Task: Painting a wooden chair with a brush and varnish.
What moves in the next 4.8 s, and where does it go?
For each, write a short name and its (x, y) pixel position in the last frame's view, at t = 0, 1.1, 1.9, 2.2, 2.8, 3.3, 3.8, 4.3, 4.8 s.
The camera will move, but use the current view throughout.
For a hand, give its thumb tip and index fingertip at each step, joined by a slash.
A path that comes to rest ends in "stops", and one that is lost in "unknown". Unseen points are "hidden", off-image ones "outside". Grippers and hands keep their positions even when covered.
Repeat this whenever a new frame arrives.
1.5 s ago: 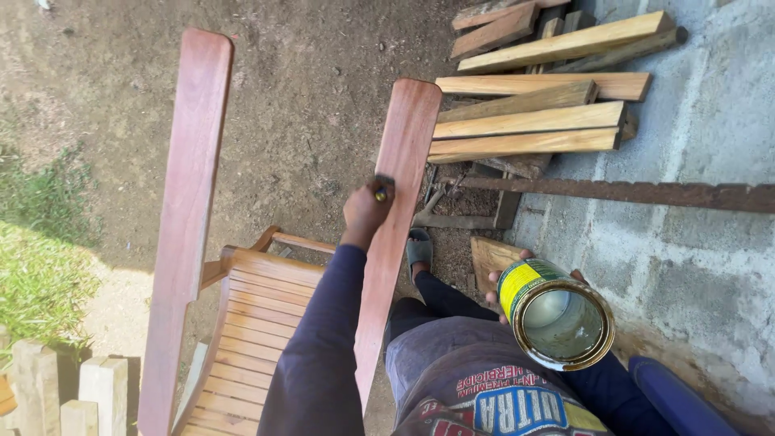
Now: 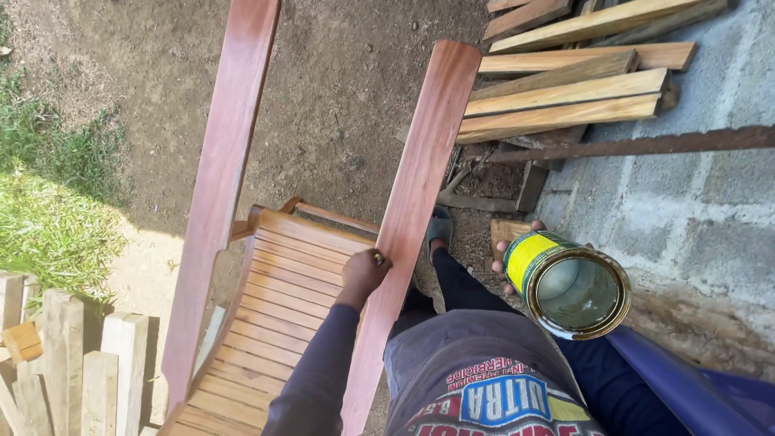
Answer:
small paintbrush with blue and yellow handle: (379, 258) (392, 238) (411, 217) (416, 216) (409, 147) (396, 264) (420, 222) (408, 258) (406, 294)
open varnish can with yellow and green label: (566, 283) (574, 290) (583, 285) (579, 288) (578, 282) (572, 267) (550, 279) (555, 270) (532, 268)
left hand: (392, 255)/(385, 250) (404, 234)/(396, 226) (422, 218)/(417, 207) (426, 221)/(415, 218) (417, 156)/(416, 147) (405, 271)/(402, 257) (429, 230)/(420, 229) (418, 263)/(418, 254) (412, 299)/(406, 293)
right hand: (589, 245)/(535, 224) (574, 243)/(529, 238) (579, 249)/(550, 226) (573, 249)/(540, 227) (599, 237)/(538, 222) (585, 228)/(529, 211) (567, 234)/(510, 223) (536, 222)/(492, 232) (535, 230)/(492, 218)

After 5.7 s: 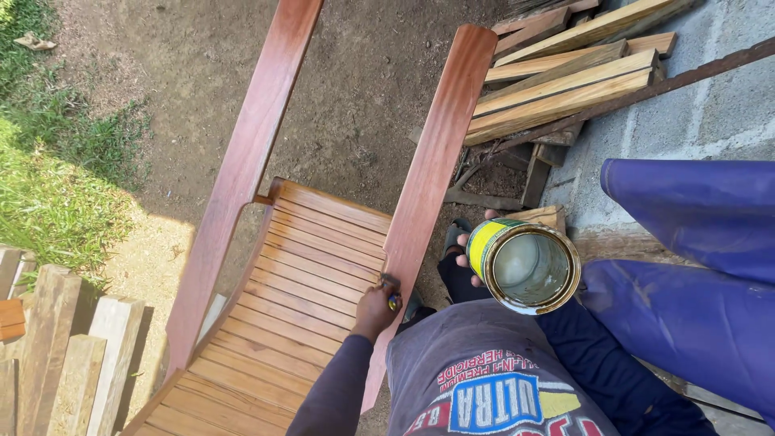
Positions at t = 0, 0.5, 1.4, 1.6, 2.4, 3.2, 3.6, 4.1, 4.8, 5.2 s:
small paintbrush with blue and yellow handle: (391, 294) (392, 311) (400, 268) (401, 243) (379, 269) (403, 222) (391, 277) (415, 235) (397, 300) (427, 237)
open varnish can with yellow and green label: (522, 264) (501, 258) (547, 259) (549, 266) (550, 268) (550, 267) (537, 261) (532, 275) (535, 255) (543, 263)
left hand: (401, 295)/(399, 289) (401, 312)/(397, 308) (407, 270)/(403, 266) (407, 251)/(402, 249) (388, 266)/(388, 260) (410, 227)/(409, 219) (399, 277)/(394, 268) (420, 242)/(421, 232) (400, 299)/(398, 296) (433, 243)/(427, 240)
right hand: (528, 227)/(490, 215) (512, 222)/(464, 209) (542, 221)/(504, 202) (550, 230)/(507, 212) (551, 235)/(510, 210) (567, 230)/(514, 210) (544, 222)/(499, 213) (532, 236)/(491, 225) (537, 217)/(499, 204) (568, 221)/(511, 208)

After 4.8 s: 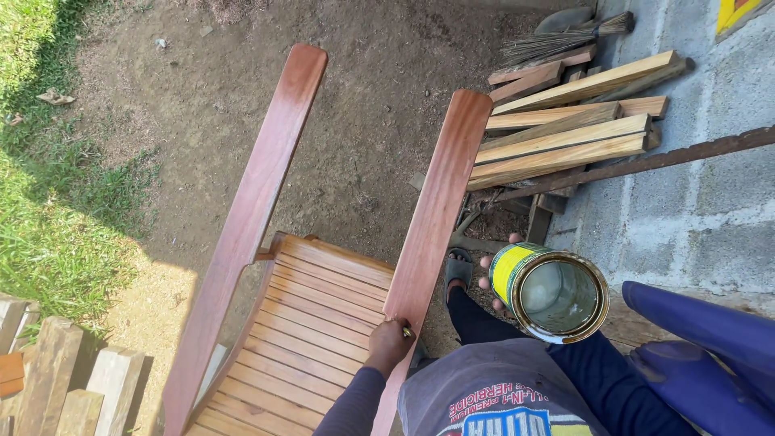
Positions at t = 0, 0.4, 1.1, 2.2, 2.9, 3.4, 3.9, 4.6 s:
small paintbrush with blue and yellow handle: (406, 331) (439, 268) (410, 329) (404, 316) (440, 229) (416, 289) (422, 257) (434, 170)
open varnish can with yellow and green label: (549, 291) (556, 299) (560, 288) (598, 282) (601, 286) (610, 276) (612, 267) (614, 265)
left hand: (409, 330)/(407, 327) (445, 274)/(438, 271) (419, 325)/(413, 319) (417, 326)/(413, 311) (448, 237)/(438, 234) (429, 297)/(424, 285) (430, 258)/(422, 257) (446, 169)/(440, 165)
right hand: (550, 253)/(512, 238) (581, 258)/(524, 243) (563, 250)/(527, 235) (611, 258)/(566, 230) (607, 243)/(569, 228) (616, 242)/(573, 223) (613, 237)/(573, 214) (625, 235)/(576, 216)

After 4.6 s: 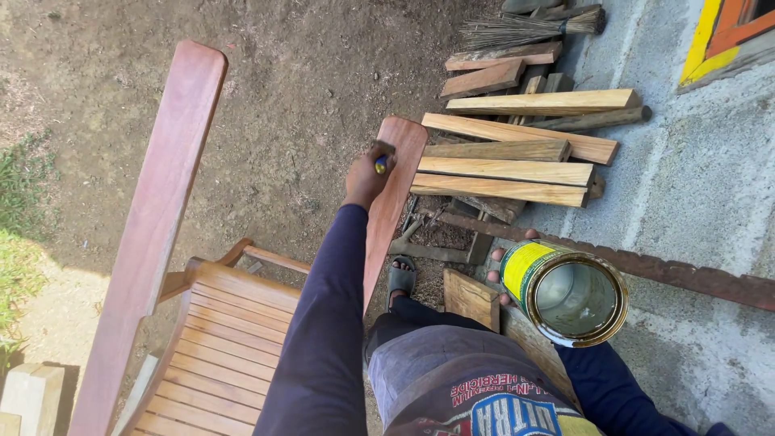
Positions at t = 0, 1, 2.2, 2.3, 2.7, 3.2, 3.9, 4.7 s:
small paintbrush with blue and yellow handle: (381, 157) (375, 202) (424, 184) (432, 162) (409, 182) (370, 311) (386, 291) (380, 323)
open varnish can with yellow and green label: (563, 292) hidden (566, 294) (567, 295) (561, 298) (549, 325) (539, 344) (529, 323)
left hand: (395, 157)/(388, 151) (382, 200)/(376, 197) (429, 186)/(418, 187) (437, 165)/(430, 164) (423, 188)/(417, 184) (383, 304)/(374, 301) (399, 298)/(396, 287) (392, 322)/(385, 316)

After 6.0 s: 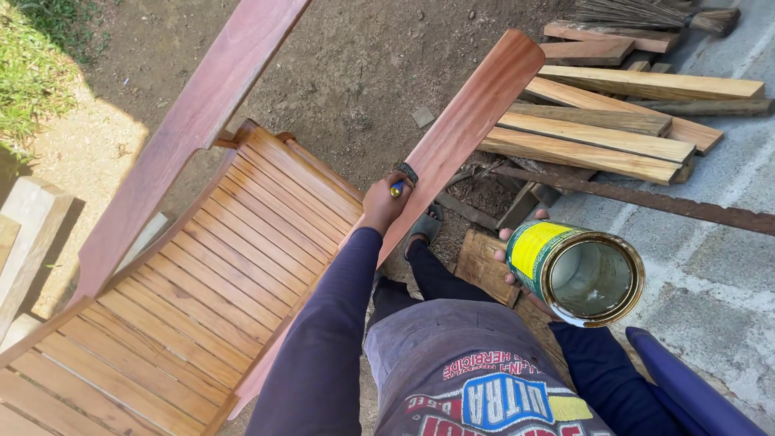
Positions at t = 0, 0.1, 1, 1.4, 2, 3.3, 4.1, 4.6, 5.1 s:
small paintbrush with blue and yellow handle: (401, 182) (409, 174) (371, 230) (425, 171) (438, 97) (416, 69) (440, 29) (418, 75) (396, 162)
open varnish can with yellow and green label: (574, 271) (571, 271) (564, 263) (565, 261) (568, 255) (584, 262) (593, 263) (586, 267) (583, 274)
left hand: (414, 183)/(413, 172) (418, 177)/(416, 169) (383, 229)/(380, 220) (433, 176)/(428, 164) (448, 102)/(444, 91) (423, 72)/(418, 60) (453, 37)/(444, 30) (425, 83)/(418, 74) (404, 166)/(404, 154)
right hand: (582, 247)/(540, 211) (583, 249)/(539, 212) (570, 238)/(529, 210) (566, 240)/(531, 209) (583, 228)/(543, 196) (615, 228)/(566, 200) (624, 230)/(573, 199) (620, 233)/(572, 203) (613, 244)/(576, 210)

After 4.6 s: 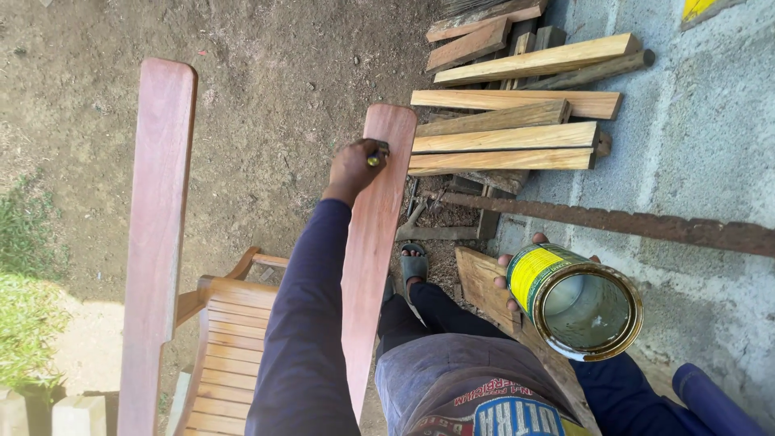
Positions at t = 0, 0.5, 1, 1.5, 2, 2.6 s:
small paintbrush with blue and yellow handle: (377, 154) (381, 233) (399, 180) (414, 98) (404, 173) (424, 124)
open varnish can with yellow and green label: (573, 300) (573, 308) (582, 313) (609, 308) (600, 303) (593, 312)
left hand: (384, 159)/(378, 153) (389, 235)/(386, 223) (410, 197)/(398, 190) (430, 107)/(419, 104) (414, 175)/(410, 167) (434, 121)/(433, 117)
right hand: (598, 256)/(537, 237) (596, 268)/(541, 244) (601, 292)/(551, 262) (628, 274)/(575, 249) (622, 272)/(568, 244) (619, 276)/(564, 250)

